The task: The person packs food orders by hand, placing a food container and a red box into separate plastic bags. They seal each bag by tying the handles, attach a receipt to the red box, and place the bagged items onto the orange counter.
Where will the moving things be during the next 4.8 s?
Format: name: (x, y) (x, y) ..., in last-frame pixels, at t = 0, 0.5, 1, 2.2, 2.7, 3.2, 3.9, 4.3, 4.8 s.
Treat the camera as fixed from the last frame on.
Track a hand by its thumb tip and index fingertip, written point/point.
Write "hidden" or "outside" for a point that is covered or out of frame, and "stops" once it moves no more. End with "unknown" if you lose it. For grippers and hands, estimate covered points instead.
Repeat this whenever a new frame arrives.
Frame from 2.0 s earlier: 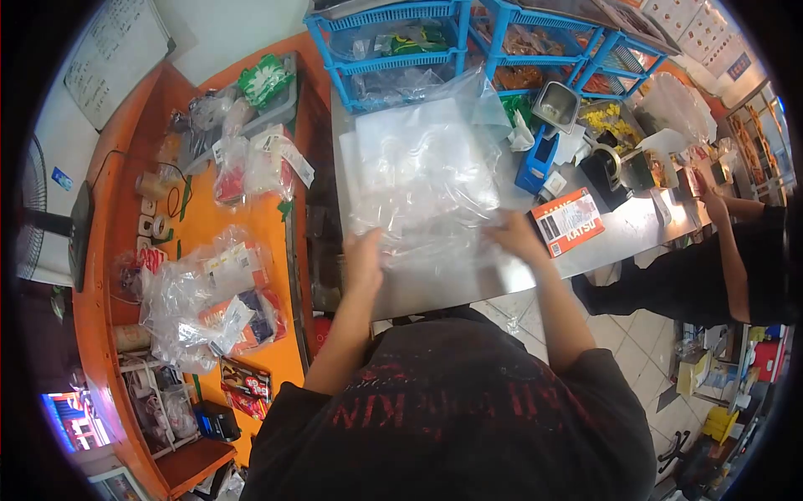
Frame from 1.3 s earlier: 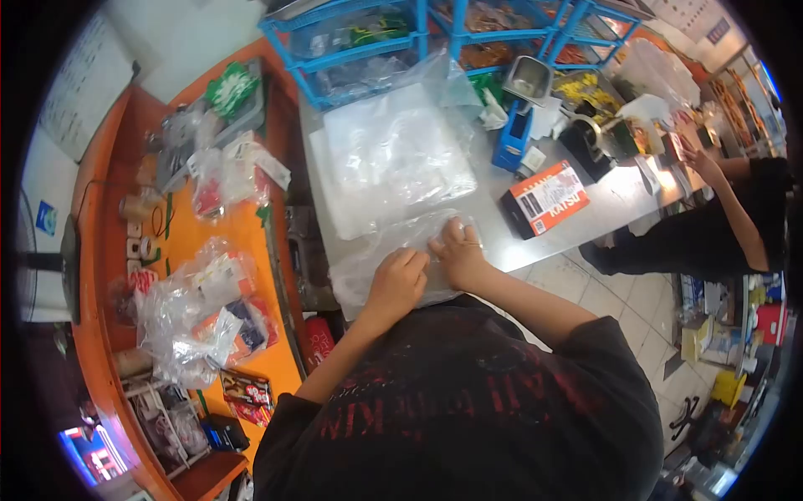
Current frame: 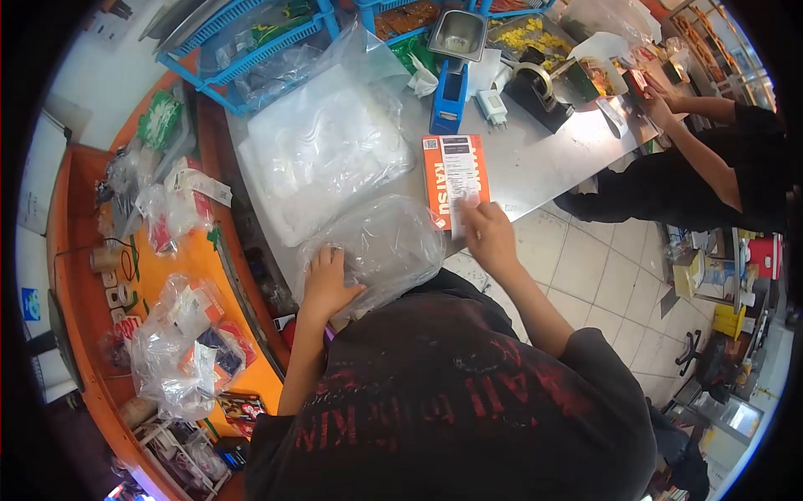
clear plastic bag: (379, 249) (378, 249) (377, 248) (330, 239) (352, 247) (327, 251) (366, 268) (315, 283) (261, 341)
orange Katsu food box: (455, 182) (456, 180) (454, 177) (424, 163) (443, 179) (329, 280) (350, 269) (301, 310) (232, 402)
right hand: (474, 219)/(468, 199) (470, 224)/(461, 199) (467, 210)/(463, 196) (318, 206)/(306, 178) (435, 196)/(479, 138) (373, 281)/(308, 244) (416, 216)/(418, 216) (465, 209)/(473, 197) (368, 286)/(316, 222)

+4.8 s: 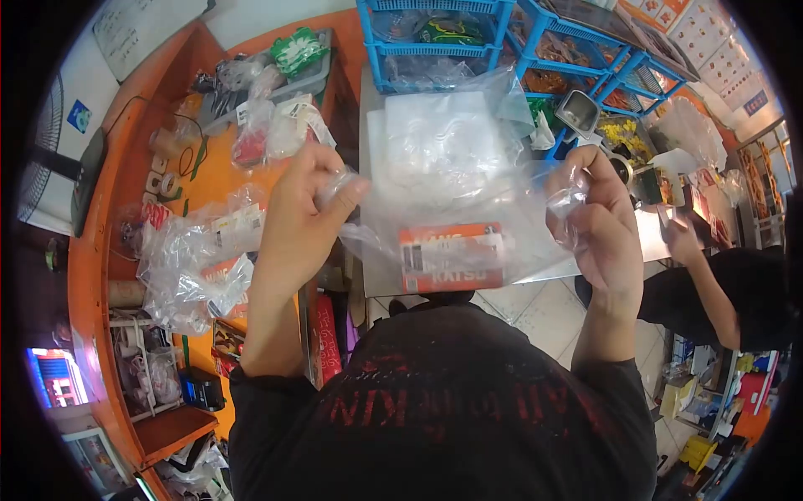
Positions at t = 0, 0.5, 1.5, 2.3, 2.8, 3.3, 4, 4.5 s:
clear plastic bag: (452, 238) (459, 221) (467, 200) (472, 243) (457, 256) (474, 256) (476, 251) (476, 240)
orange Katsu food box: (452, 257) (474, 237) (498, 216) (465, 233) (460, 238) (447, 236) (430, 243) (429, 246)
left hand: (361, 188)/(346, 171) (416, 281)/(425, 197) (460, 121)/(459, 134) (463, 242)/(468, 230) (445, 254)/(452, 242) (462, 258)/(459, 244) (469, 255)/(468, 239) (470, 248)/(464, 241)
right hand: (575, 220)/(568, 169) (416, 267)/(410, 264) (454, 216)/(463, 178) (566, 109)/(566, 112) (594, 99)/(593, 100) (483, 236)/(478, 231) (472, 247)/(469, 235) (540, 197)/(527, 183)

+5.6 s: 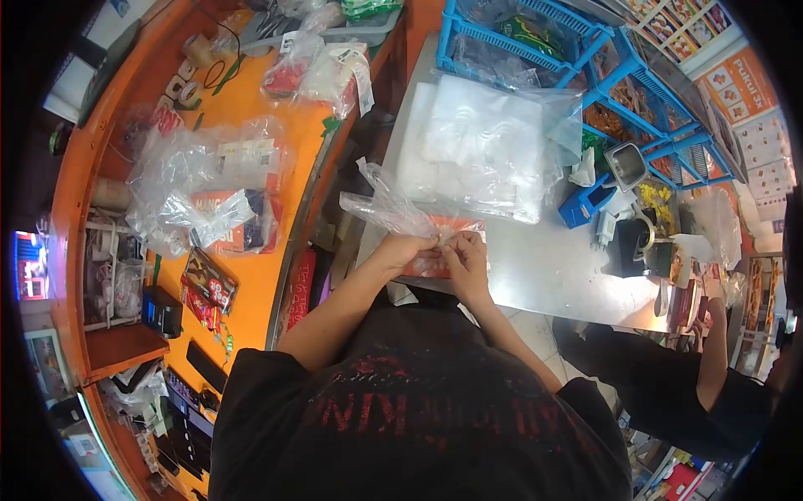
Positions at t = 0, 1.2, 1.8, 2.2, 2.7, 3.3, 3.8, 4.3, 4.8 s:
clear plastic bag: (417, 230) (446, 242) (437, 256) (404, 236) (163, 176) (248, 58) (246, 69) stops
orange Katsu food box: (442, 247) (420, 240) (435, 243) (425, 260) (188, 196) (254, 73) (245, 75) stops
bagged orange and blue box with receipt: (231, 219) (231, 219) (231, 219) (231, 219) (231, 219) (231, 219) (197, 227) (261, 90) (194, 114)
left hand: (437, 238)/(439, 229) (452, 256)/(450, 245) (429, 254)/(430, 234) (391, 264)/(398, 249) (102, 194)/(118, 191) (240, 43)/(249, 50) (142, 227)/(144, 226) (197, 189)/(195, 175) (174, 187)/(171, 185)
right hand: (445, 251)/(446, 254) (465, 235)/(463, 239) (460, 244)/(460, 246) (455, 179)/(453, 184) (263, 175)/(261, 137) (316, 170)/(327, 143) (194, 229)/(189, 210) (207, 58)/(213, 62) (182, 63)/(189, 70)

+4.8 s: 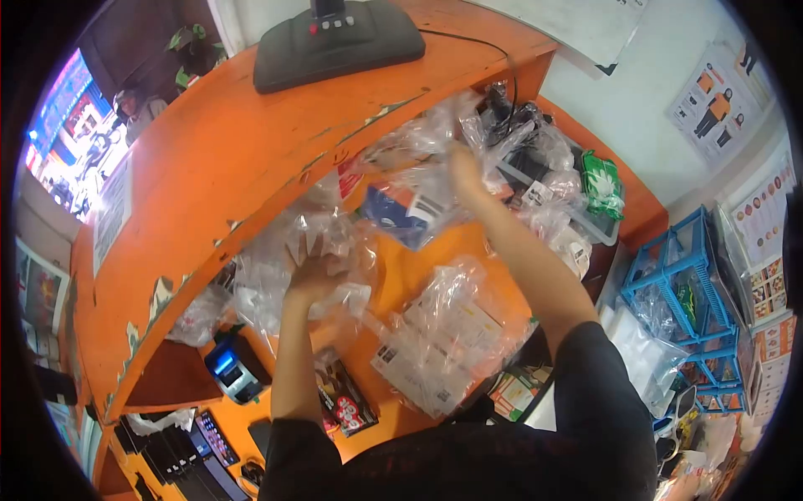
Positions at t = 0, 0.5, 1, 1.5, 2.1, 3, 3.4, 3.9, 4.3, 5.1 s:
bagged orange and blue box with receipt: (412, 203) (419, 156) (430, 157) stops
bagged white and red box: (420, 366) (420, 366) (426, 376) (420, 390) (452, 251) (399, 217) stops
bagged clear food container: (464, 319) (464, 319) (456, 323) (456, 325) (442, 377) stops
clear plastic bag: hidden hidden hidden hidden hidden hidden (611, 378) (662, 396) (696, 429) (621, 432)
left hand: (349, 277)/(339, 262) (392, 346)/(401, 319) (417, 397)/(412, 368) (410, 397)/(406, 377) (428, 230)/(420, 239) (428, 186)/(408, 164) (596, 355)/(598, 323) (613, 400)/(623, 374) (679, 439)/(680, 429) (616, 414)/(614, 417)
right hand: (449, 142)/(443, 151) (440, 144)/(438, 134) (448, 318)/(469, 286) (457, 316)/(475, 302) (497, 371)/(506, 341) (638, 392)/(645, 387) (618, 385)/(622, 382) (728, 371)/(714, 378) (749, 390)/(739, 381) (642, 427)/(636, 431)

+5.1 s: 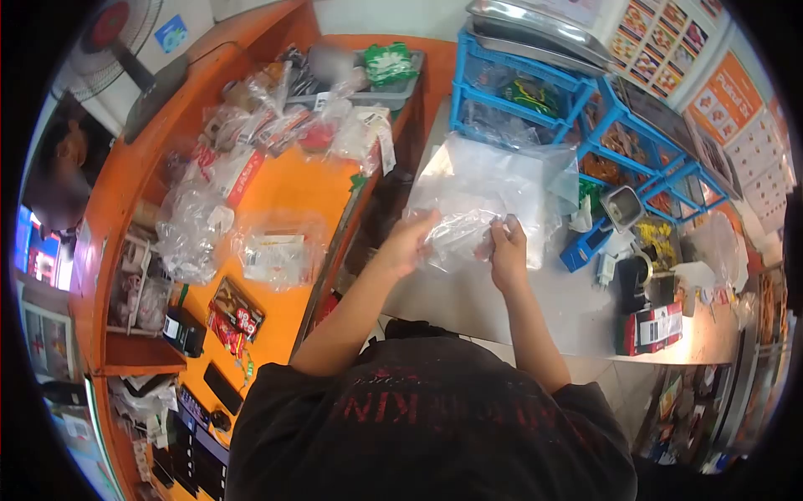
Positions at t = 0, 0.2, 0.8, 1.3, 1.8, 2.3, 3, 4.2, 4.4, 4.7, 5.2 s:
clear plastic bag: (459, 234) (464, 238) (439, 248) (397, 237) (434, 253) (439, 199) (443, 262) (452, 283) (473, 290) (476, 297) (489, 294)
left hand: (427, 212)/(430, 218) (442, 243)/(454, 252) (422, 232)/(441, 243) (422, 252)/(417, 226) (380, 232)/(376, 236) (342, 190)/(334, 200) (350, 235)/(365, 252) (415, 262)/(411, 247) (456, 280)/(455, 258) (435, 319)/(450, 277) (462, 316)/(459, 290)
right hand: (492, 219)/(488, 228) (443, 244)/(451, 256) (459, 232)/(464, 239) (441, 275)/(426, 262) (479, 228)/(484, 236) (522, 216)/(531, 232) (569, 230)/(545, 232) (492, 319)/(510, 281) (492, 326)/(503, 275) (541, 316)/(541, 290) (674, 325)/(674, 331)

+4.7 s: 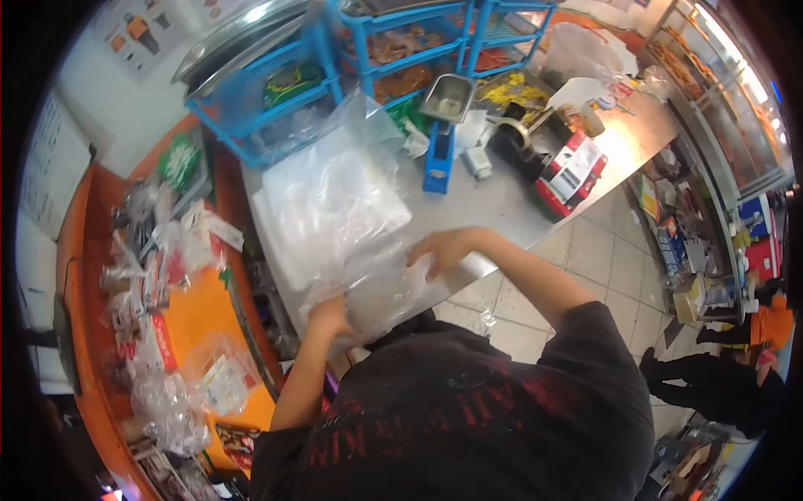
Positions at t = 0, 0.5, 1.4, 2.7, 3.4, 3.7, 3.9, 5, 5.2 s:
clear plastic bag: (374, 291) (375, 284) (353, 287) stops
red box with receipt: (571, 173) (568, 176) (459, 224) hidden (451, 220) stops
left hand: (359, 335)/(342, 291) (366, 322)/(351, 300) (409, 253)/(396, 228) unknown
right hand: (439, 261)/(421, 239) (591, 153)/(597, 157) (505, 261)/(482, 265) (564, 183)/(579, 186) (492, 193)/(493, 184) (496, 201)/(494, 195) stops

